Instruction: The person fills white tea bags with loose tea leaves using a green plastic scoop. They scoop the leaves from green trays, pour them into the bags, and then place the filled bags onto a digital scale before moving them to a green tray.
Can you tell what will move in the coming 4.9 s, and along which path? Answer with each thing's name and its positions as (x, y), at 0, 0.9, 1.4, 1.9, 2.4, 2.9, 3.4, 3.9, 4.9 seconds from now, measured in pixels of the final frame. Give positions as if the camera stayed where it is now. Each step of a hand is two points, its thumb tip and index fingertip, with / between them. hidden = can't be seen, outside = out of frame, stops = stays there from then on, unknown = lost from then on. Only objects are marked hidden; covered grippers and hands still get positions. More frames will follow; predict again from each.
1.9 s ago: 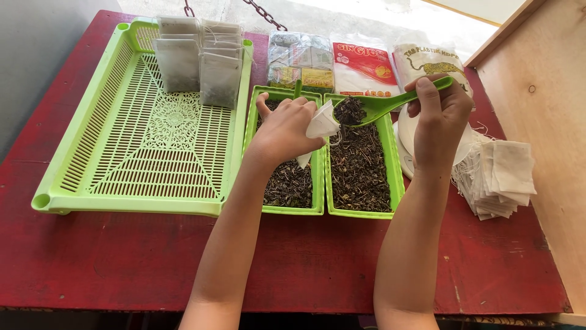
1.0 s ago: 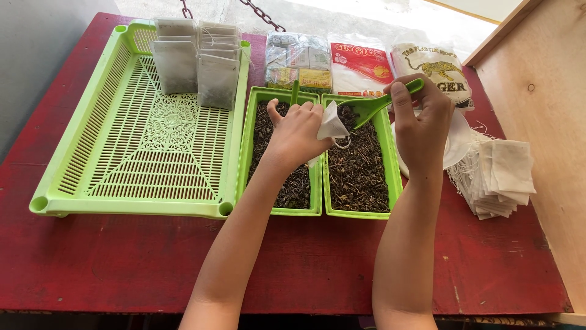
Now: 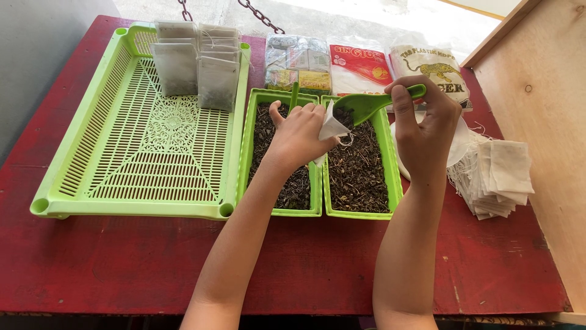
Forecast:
green plastic scoop: (370, 104) (391, 97) (391, 103) (386, 110) (365, 136) (365, 144) (355, 145) stops
white drawstring tea bag: (330, 127) (326, 115) (327, 113) (327, 110) (323, 106) (317, 96) (318, 95) (325, 104) (324, 82)
left hand: (336, 141)/(322, 123) (333, 127)/(315, 115) (330, 127)/(315, 110) (328, 122)/(314, 109) (326, 119)/(306, 103) (330, 106)/(305, 94) (332, 106)/(302, 91) (334, 139)/(309, 99) (316, 116)/(314, 107)
right hand: (398, 83)/(386, 92) (439, 78)/(421, 87) (426, 84)/(413, 90) (419, 88)/(405, 97) (382, 119)/(382, 118) (383, 131)/(387, 125) (321, 118)/(334, 92) (351, 93)/(353, 90) (338, 107)/(342, 99)

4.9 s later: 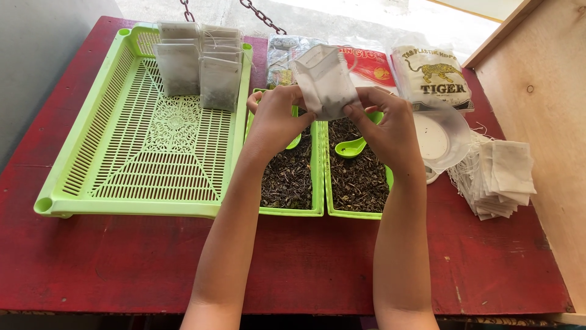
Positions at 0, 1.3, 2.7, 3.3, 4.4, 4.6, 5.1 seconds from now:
white drawstring tea bag: (325, 83) (337, 89) (342, 94) (340, 90) (338, 90) (341, 92) (331, 89)
left hand: (317, 117)/(315, 108) (327, 117)/(327, 104) (338, 109)/(330, 97) (326, 99)/(327, 92) (326, 103)/(326, 95) (329, 108)/(321, 105) (330, 108)/(328, 98)
right hand: (339, 108)/(343, 100) (338, 111)/(348, 102) (333, 105)/(339, 105) (333, 106)/(336, 105) (332, 105)/(335, 109) (329, 110)/(337, 112) (335, 102)/(339, 106)

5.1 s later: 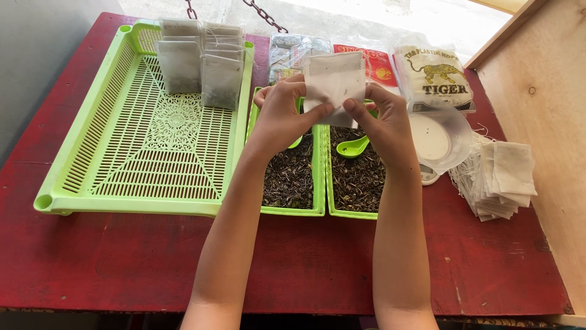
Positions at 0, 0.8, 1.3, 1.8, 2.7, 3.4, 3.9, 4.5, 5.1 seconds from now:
white drawstring tea bag: (334, 88) (333, 108) (332, 109) (330, 113) (378, 108) (465, 123) (447, 118) (438, 114) (438, 110)
left hand: (333, 107)/(331, 97) (317, 95)/(319, 90) (318, 90)/(320, 87) (316, 96)/(310, 95) (367, 88)/(362, 86) (465, 101)/(461, 101) (444, 98)/(441, 101) (428, 93)/(431, 90) (425, 92)/(425, 76)
right hand: (338, 102)/(342, 105) (352, 99)/(357, 104) (355, 95)/(355, 99) (356, 97)/(358, 95) (409, 95)/(411, 93) (503, 115)/(505, 112) (472, 113)/(476, 113) (469, 102)/(468, 101) (485, 113)/(480, 109)

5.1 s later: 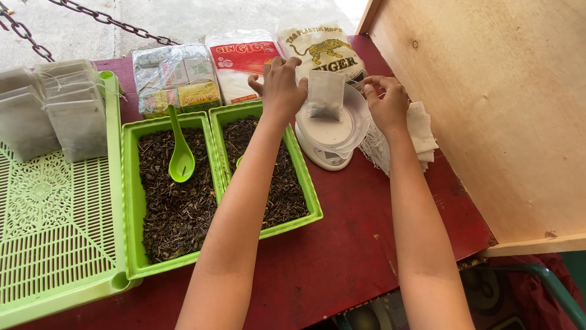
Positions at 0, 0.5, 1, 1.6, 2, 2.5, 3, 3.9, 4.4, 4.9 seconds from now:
white drawstring tea bag: (325, 95) (325, 95) (326, 96) (330, 94) (331, 89) (259, 81) (102, 100) (73, 148) (81, 141) (68, 148)
left hand: (305, 81)/(301, 64) (309, 85)/(306, 71) (312, 85)/(305, 78) (314, 78)/(312, 77) (313, 74)/(312, 77) (229, 67)/(230, 70) (54, 89)/(49, 91) (31, 138)/(32, 141) (32, 133)/(35, 130) (11, 133)/(17, 135)
right hand: (368, 87)/(362, 84) (363, 90)/(360, 85) (339, 85)/(342, 81) (351, 82)/(353, 79) (359, 76)/(357, 77) (287, 62)/(287, 61) (134, 83)/(128, 79) (88, 136)/(91, 132) (96, 124)/(97, 120) (83, 126)/(81, 122)

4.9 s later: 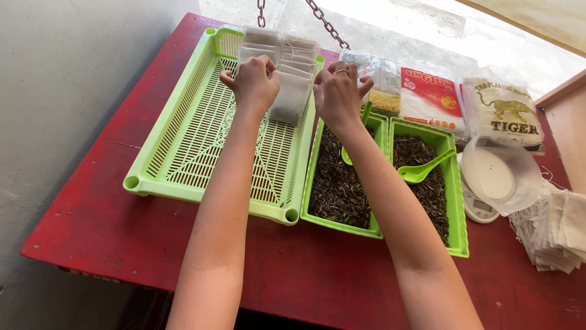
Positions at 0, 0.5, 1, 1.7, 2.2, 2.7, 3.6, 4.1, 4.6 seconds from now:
white drawstring tea bag: (577, 223) (577, 223) (577, 223) (577, 223) outside outside (461, 138) (396, 144) (405, 151)
left hand: (273, 74)/(275, 77) (306, 89)/(306, 93) (383, 105)/(382, 105) (571, 188)/(571, 191) (571, 223)/(574, 197) (578, 218)/outside (449, 115)/(449, 114) (386, 122)/(386, 119) (396, 128)/(396, 125)
right hand: (317, 89)/(317, 85) (331, 105)/(332, 101) (401, 116)/(402, 115) outside outside outside (483, 134)/(484, 133) (421, 133)/(421, 129) (432, 138)/(431, 139)

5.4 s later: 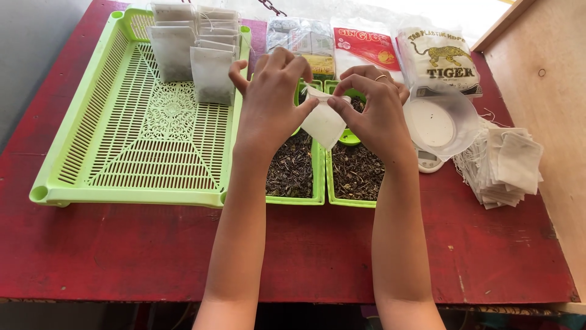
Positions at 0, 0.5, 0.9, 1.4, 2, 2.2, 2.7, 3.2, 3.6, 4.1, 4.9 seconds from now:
white drawstring tea bag: (323, 119) (319, 119) (315, 114) (315, 116) (304, 100) (308, 101) (318, 110) (315, 107) (321, 99) (319, 92) (326, 92)
left hand: (317, 100)/(310, 82) (326, 99)/(322, 100) (315, 93)/(313, 93) (317, 98)/(319, 102) (299, 90)/(301, 89) (303, 91)/(305, 87) (313, 93)/(312, 95) (306, 86)/(306, 90) (323, 92)/(309, 85) (305, 79)/(303, 92) (319, 83)/(313, 87)
right hand: (328, 101)/(335, 99) (320, 98)/(333, 99) (337, 96)/(330, 88) (325, 98)/(324, 96) (335, 96)/(336, 94) (323, 102)/(330, 89) (331, 98)/(332, 95) (337, 94)/(341, 89) (341, 87)/(346, 83) (336, 94)/(339, 77) (336, 92)/(335, 88)

